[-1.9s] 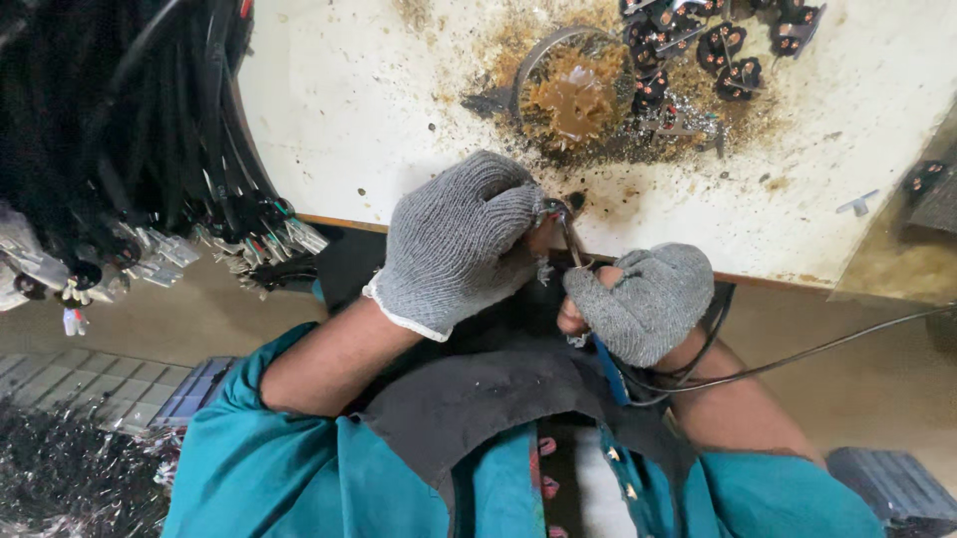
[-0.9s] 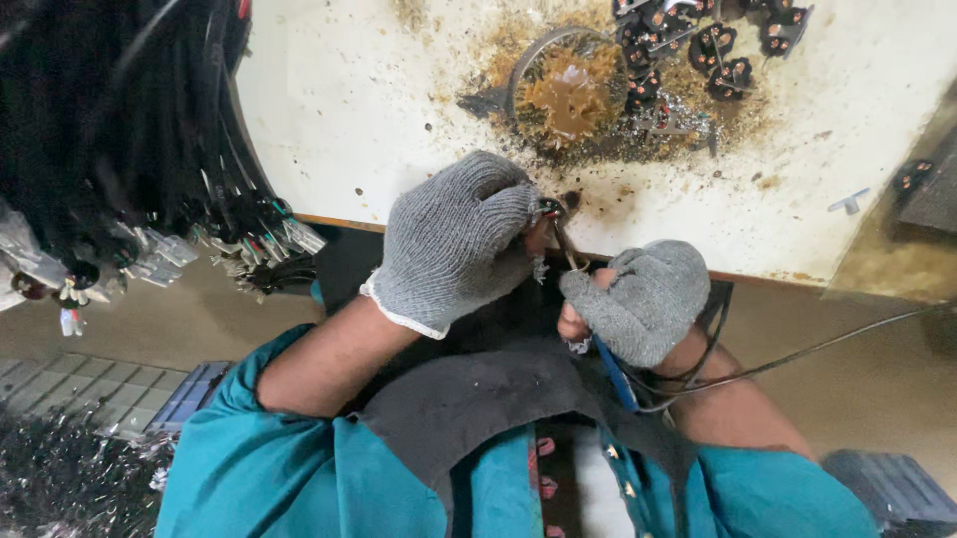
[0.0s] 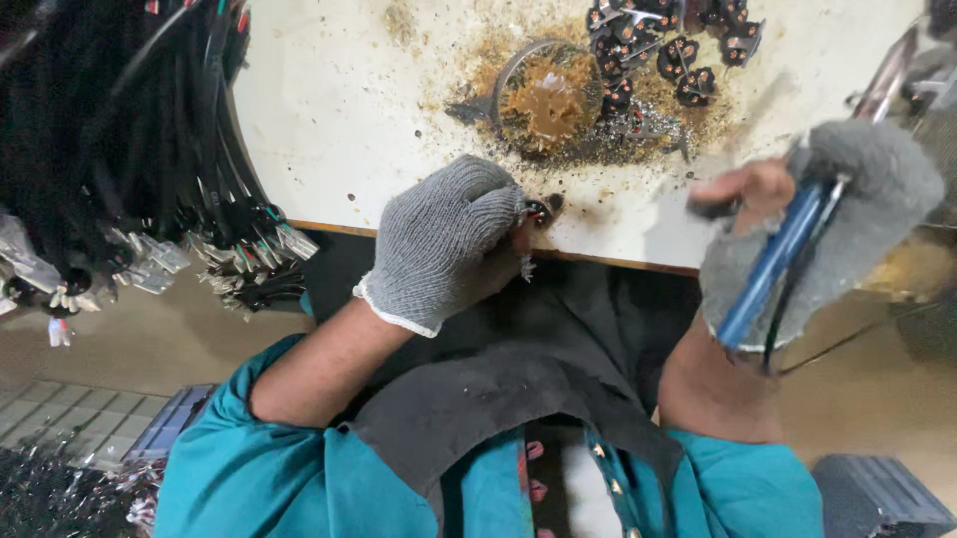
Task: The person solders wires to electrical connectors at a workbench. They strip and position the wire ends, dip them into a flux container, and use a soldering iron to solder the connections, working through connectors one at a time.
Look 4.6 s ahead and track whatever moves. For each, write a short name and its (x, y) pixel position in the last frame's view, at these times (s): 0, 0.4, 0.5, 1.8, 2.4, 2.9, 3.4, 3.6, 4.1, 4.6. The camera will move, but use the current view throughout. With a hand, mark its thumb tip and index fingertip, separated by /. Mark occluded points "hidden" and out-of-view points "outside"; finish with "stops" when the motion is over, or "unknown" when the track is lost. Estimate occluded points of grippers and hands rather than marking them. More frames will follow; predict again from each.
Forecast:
blue-handled soldering iron: (815, 194) (751, 208) (715, 234) (594, 253) (619, 248) (625, 230) (619, 231) (621, 232) (618, 231) (669, 267)
black cable with plug connector attached: (535, 214) (536, 214) (537, 215) (534, 212) (459, 241) hidden hidden hidden hidden hidden
black plug connector: (695, 87) (651, 159) (616, 204) (582, 193) (568, 197) (565, 188) (557, 201) stops
black cable with red and green wires: hidden hidden hidden hidden hidden hidden hidden hidden (55, 13) (501, 253)
left hand: (519, 238)/(515, 212) (519, 239)/(517, 210) (519, 239)/(516, 211) (526, 228)/(512, 216) (418, 282)/(413, 240) (616, 91)/outside (291, 182)/(276, 192) (113, 161)/(54, 117) (9, 81)/outside (453, 303)/(470, 280)
right hand: (721, 183)/(809, 128) (682, 154)/(684, 147) (656, 190)/(655, 175) (552, 235)/(570, 226) (569, 226)/(574, 219) (619, 188)/(600, 179) (581, 220)/(588, 184) (561, 211)/(572, 185) (558, 210)/(570, 205) (567, 268)/(594, 232)

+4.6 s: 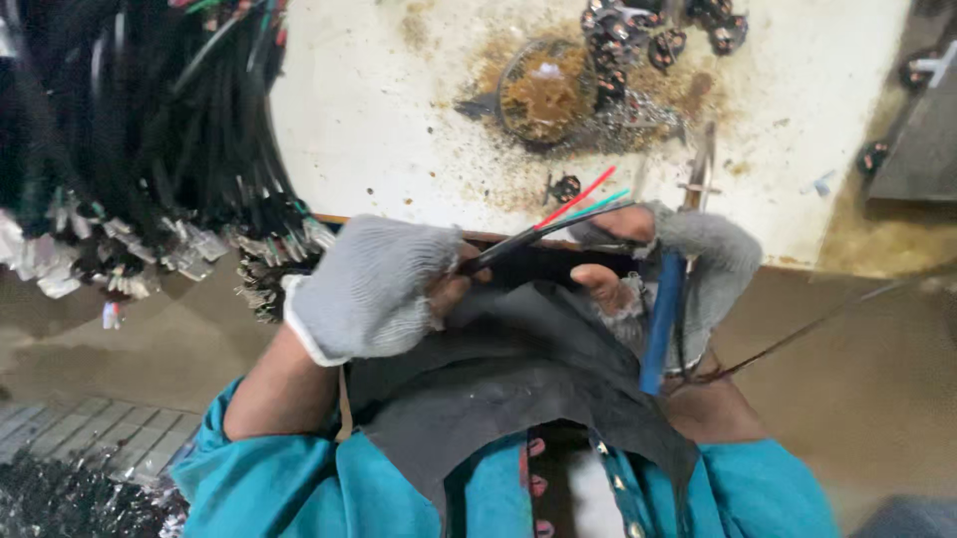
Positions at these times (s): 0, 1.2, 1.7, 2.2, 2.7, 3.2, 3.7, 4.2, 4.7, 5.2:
blue-handled soldering iron: (677, 257) (670, 260) (655, 252) (695, 230) (633, 235) (671, 264) (631, 318) (615, 322) (611, 315) (624, 316)
black cable with red and green wires: (511, 244) (515, 272) (521, 258) (448, 182) (469, 133) (539, 227) (541, 228) stops
left hand: (465, 291)/(482, 270) (535, 320)/(530, 264) (533, 277)/(519, 256) (491, 176)/(464, 181) (517, 133)/(486, 121) (538, 248)/(535, 220) (542, 243)/(534, 217) (542, 248)/(545, 205) (547, 247)/(550, 202) (541, 246)/(541, 213)
right hand: (577, 260)/(603, 226) (572, 263)/(582, 247) (557, 262)/(568, 253) (616, 205)/(623, 210) (578, 228)/(586, 224) (618, 299)/(622, 242) (595, 307)/(605, 297) (580, 294)/(604, 329) (578, 282)/(600, 324) (587, 304)/(601, 293)

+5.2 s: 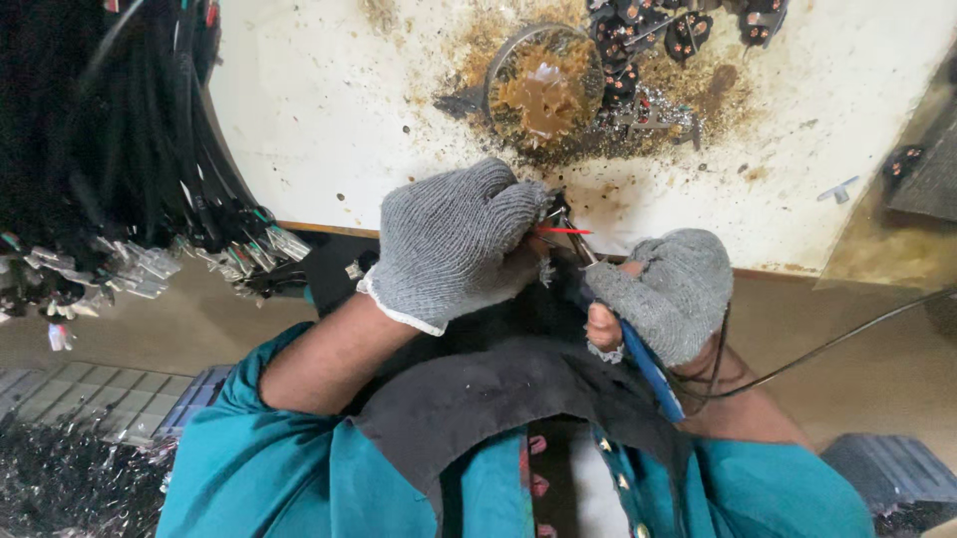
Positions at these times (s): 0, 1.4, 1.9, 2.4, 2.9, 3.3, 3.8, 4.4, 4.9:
blue-handled soldering iron: (618, 314) (600, 316) (684, 278) (676, 233) (742, 247) (690, 257) (668, 248) (667, 259) (706, 227)
black plug connector: (555, 203) (555, 203) (555, 203) (555, 203) (555, 203) (545, 203) (555, 197) (546, 181) (435, 36)
black cable with red and green wires: (538, 230) (537, 230) (537, 225) (537, 226) (540, 227) (498, 237) (518, 237) (519, 253) (419, 147)
left hand: (532, 245)/(532, 212) (535, 242)/(527, 216) (534, 236)/(532, 207) (536, 243)/(527, 212) (540, 237)/(538, 203) (516, 252)/(516, 235) (546, 250)/(542, 236) (530, 271)/(520, 245) (468, 141)/(443, 153)
right hand: (579, 301)/(593, 288) (569, 288)/(592, 320) (633, 261)/(649, 248) (603, 242)/(661, 198) (638, 225)/(653, 206) (593, 255)/(605, 241) (570, 256)/(613, 220) (583, 267)/(635, 250) (600, 231)/(615, 234)

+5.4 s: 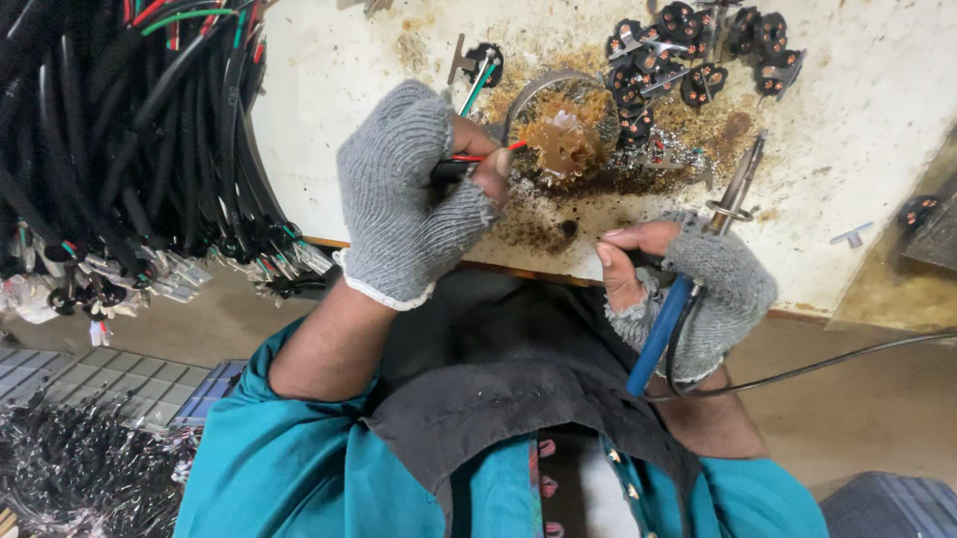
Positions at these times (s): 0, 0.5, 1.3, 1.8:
blue-handled soldering iron: (695, 266) (690, 266) (642, 300) (625, 284)
black plug connector: (481, 64) (478, 69) (567, 284) (550, 249)
black cable with red and green wires: (453, 164) (453, 159) (521, 322) (533, 255)
left hand: (507, 156)/(482, 158) (516, 150)/(484, 159) (539, 354)/(523, 324) (525, 267)/(519, 246)
right hand: (608, 243)/(637, 255) (606, 238)/(647, 237) (578, 272)/(577, 257) (564, 259)/(577, 260)

